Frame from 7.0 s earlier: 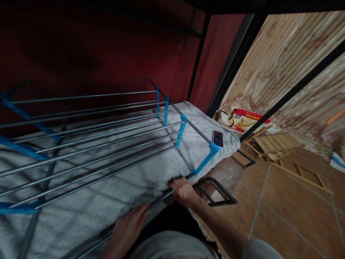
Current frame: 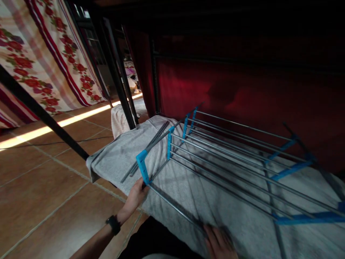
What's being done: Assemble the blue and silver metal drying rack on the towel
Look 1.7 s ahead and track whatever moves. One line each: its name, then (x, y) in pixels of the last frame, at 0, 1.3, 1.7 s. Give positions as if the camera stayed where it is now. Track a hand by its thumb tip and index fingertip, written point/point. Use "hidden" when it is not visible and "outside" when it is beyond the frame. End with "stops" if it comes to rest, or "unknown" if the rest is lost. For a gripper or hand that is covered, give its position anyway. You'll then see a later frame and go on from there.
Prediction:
left hand: (148, 188)/(150, 183) (165, 202)/(169, 195) (179, 204)/(184, 198)
right hand: (204, 235)/(197, 225) (191, 219)/(182, 205) (212, 237)/(204, 222)

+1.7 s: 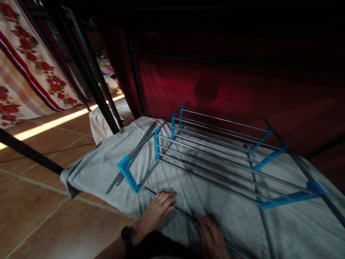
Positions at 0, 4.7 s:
blue and silver drying rack: (215, 158) (209, 152)
right hand: (206, 233)/(198, 220) (261, 206)/(258, 203)

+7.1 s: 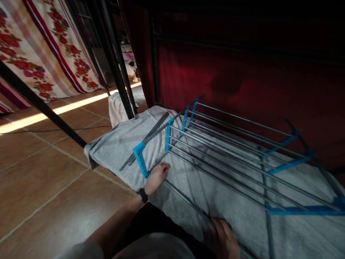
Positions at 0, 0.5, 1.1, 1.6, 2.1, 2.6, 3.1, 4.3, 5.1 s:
silver metal rod: (199, 209) (206, 217) (205, 213) (195, 202) (208, 213) (221, 221) (267, 241) stops
blue and silver drying rack: (222, 150) (222, 150) (222, 150) (222, 150) (222, 150) (229, 148) (235, 150) (241, 152) (241, 153)
left hand: (166, 170)/(169, 171) (165, 170)/(169, 170) (162, 170)/(165, 170) (170, 188)/(174, 188) (194, 205)/(194, 203) (206, 206)/(206, 205) (263, 238)/(277, 255) outside outside
right hand: (212, 230)/(211, 221) (214, 226)/(210, 218) (214, 225)/(209, 218) (215, 227)/(213, 212) outside outside outside outside outside

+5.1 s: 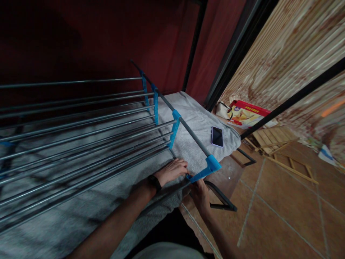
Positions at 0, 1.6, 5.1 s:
blue and silver drying rack: (97, 141) (72, 154) (115, 143)
left hand: (185, 176)/(189, 177) (178, 162)/(179, 166) outside

